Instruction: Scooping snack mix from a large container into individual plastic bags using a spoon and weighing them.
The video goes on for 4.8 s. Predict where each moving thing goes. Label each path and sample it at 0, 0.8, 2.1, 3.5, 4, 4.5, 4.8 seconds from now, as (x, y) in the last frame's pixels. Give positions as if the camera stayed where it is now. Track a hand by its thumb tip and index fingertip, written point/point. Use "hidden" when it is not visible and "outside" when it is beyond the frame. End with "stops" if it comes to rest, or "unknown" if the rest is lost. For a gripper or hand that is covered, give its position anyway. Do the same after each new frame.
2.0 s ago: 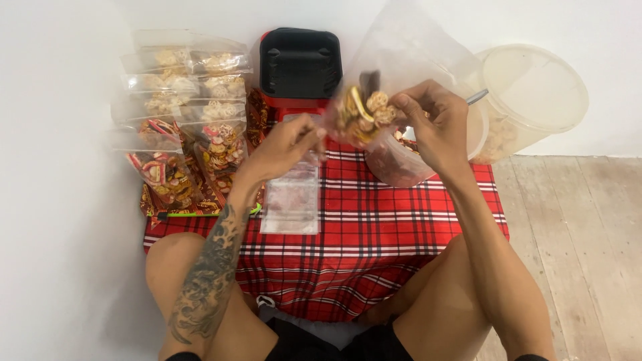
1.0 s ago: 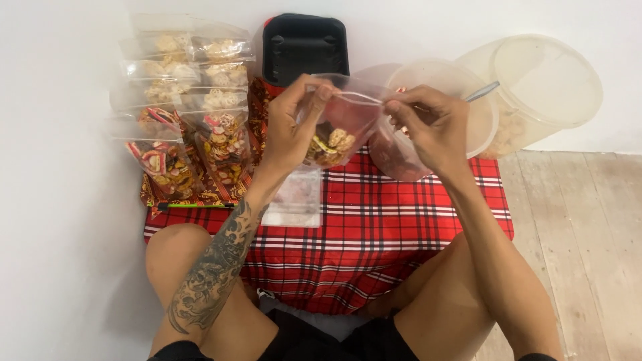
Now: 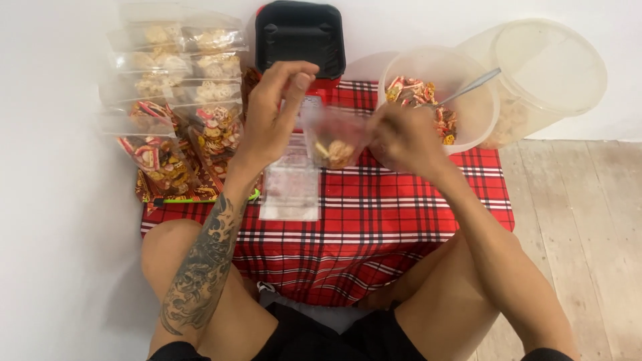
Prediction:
clear zip bag of snack mix: (335, 135) (333, 139) (341, 105) (352, 122) stops
metal spoon: (460, 91) (460, 91) (460, 91) (447, 99) (432, 95) (445, 99) (454, 95)
left hand: (305, 80)/(317, 70) (298, 87)/(306, 71) (369, 130)/(313, 51) (366, 150)/(355, 69) (366, 155)/(358, 75) stops
right hand: (378, 131)/(371, 130) (374, 128)/(368, 123) (380, 100)/(382, 100) (452, 73)/(447, 77) (432, 90)/(428, 84) (447, 81)/(438, 89) (476, 80)/(466, 85)

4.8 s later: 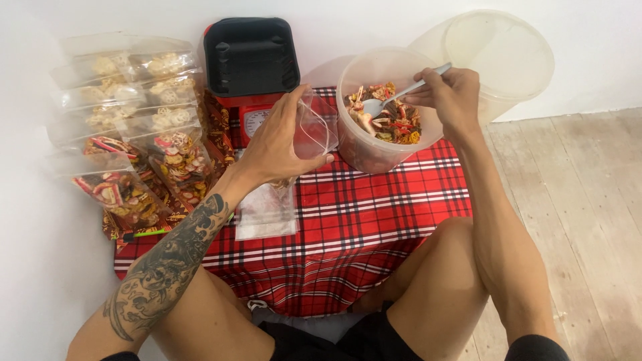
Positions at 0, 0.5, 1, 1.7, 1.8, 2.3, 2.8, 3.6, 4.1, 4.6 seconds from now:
metal spoon: (403, 91) (404, 82) (358, 92) (396, 98) (400, 93) (413, 81) (357, 92) (407, 72) (403, 93) (400, 98)
left hand: (328, 160)/(306, 85) (332, 158)/(306, 86) (333, 157)/(305, 86) (333, 158)/(307, 85) (334, 157)/(308, 83) (332, 159)/(307, 89) (336, 158)/(306, 89) (338, 147)/(306, 75) stops
right hand: (424, 74)/(416, 79) (436, 62)/(424, 66) (386, 69)/(377, 68) (414, 79)/(404, 86) (421, 74)/(410, 81) (443, 60)/(432, 66) (373, 67)/(367, 73) (429, 47)/(423, 56) (404, 81)/(400, 85) (425, 79)/(418, 82)

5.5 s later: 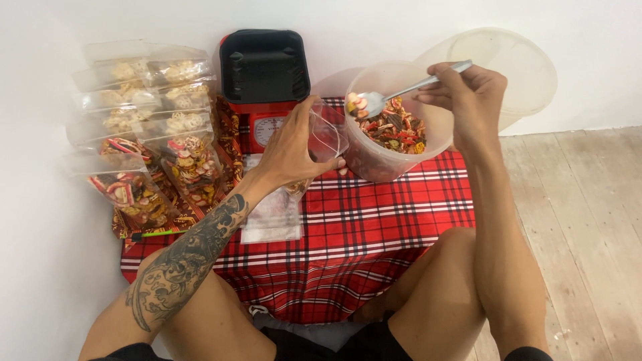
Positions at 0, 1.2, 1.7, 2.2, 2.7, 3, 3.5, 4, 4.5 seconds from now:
metal spoon: (411, 87) (408, 106) (422, 97) (381, 97) (328, 130) (328, 128) (327, 125) (412, 100) (406, 104)
left hand: (342, 164)/(317, 96) (342, 160)/(317, 93) (341, 162)/(319, 94) (343, 167)/(319, 99) (346, 172)/(325, 109) (337, 168)/(322, 107) (336, 166)/(320, 104) (333, 157)/(317, 96) (333, 157)/(316, 94)
right hand: (438, 70)/(431, 67) (422, 89)/(418, 95) (447, 79)/(438, 86) (402, 75)/(397, 79) (329, 135)/(328, 133) (327, 138)/(328, 135) (330, 133)/(331, 132) (421, 81)/(417, 88) (427, 86)/(418, 94)

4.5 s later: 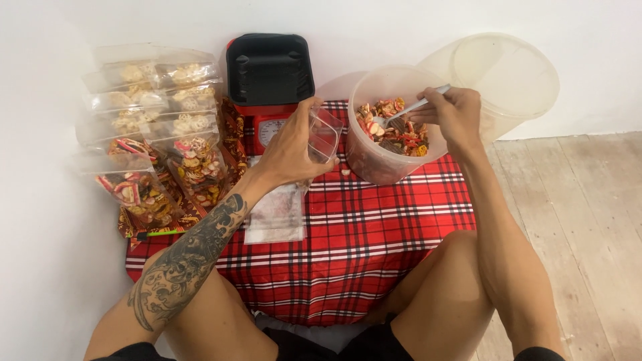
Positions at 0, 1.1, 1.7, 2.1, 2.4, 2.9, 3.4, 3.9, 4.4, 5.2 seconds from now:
metal spoon: (409, 108) (351, 110) (406, 96) (396, 107) (399, 108) (418, 99) (418, 100) (402, 109) (417, 96) (409, 113)
right hand: (430, 92)/(421, 99) (360, 94)/(357, 93) (421, 77)/(418, 80) (404, 92)/(399, 99) (408, 97)/(401, 104) (443, 82)/(435, 88) (437, 86)/(430, 88) (420, 91)/(414, 95) (445, 79)/(436, 84) (425, 89)/(420, 95)

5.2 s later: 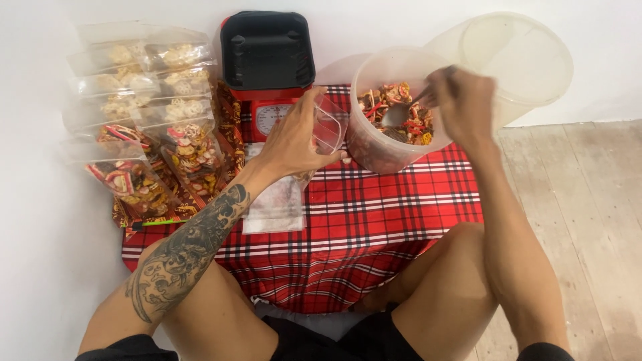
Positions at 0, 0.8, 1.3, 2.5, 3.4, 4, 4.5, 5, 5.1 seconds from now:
metal spoon: (414, 100) (420, 93) (365, 100) (418, 92) (418, 91) (359, 104) (406, 87) (415, 90) (419, 89)
right hand: (432, 75)/(427, 80) (449, 74)/(439, 79) (381, 79)/(377, 86) (433, 76)/(425, 81) (444, 72)/(435, 77) (371, 82)/(366, 87) (424, 67)/(417, 72) (439, 73)/(430, 77) (445, 71)/(433, 76)

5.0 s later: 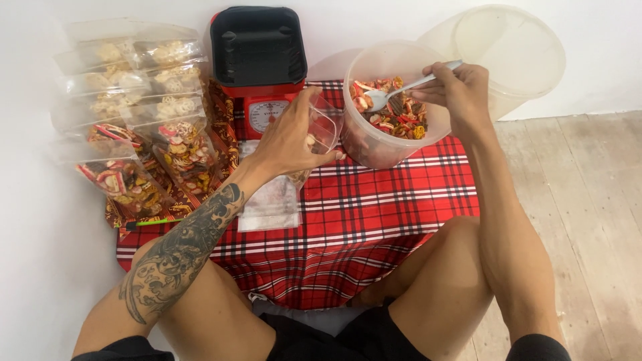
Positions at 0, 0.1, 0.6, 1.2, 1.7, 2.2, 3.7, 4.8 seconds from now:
metal spoon: (409, 85) (413, 84) (414, 78) (336, 107) (329, 113) (320, 115) (392, 87) (417, 78)
right hand: (433, 67)/(424, 72) (439, 66)/(427, 71) (445, 58)/(434, 63) (341, 104)/(339, 103) (335, 115)/(332, 115) (331, 118)/(325, 117) (398, 73)/(391, 83) (453, 57)/(440, 64)

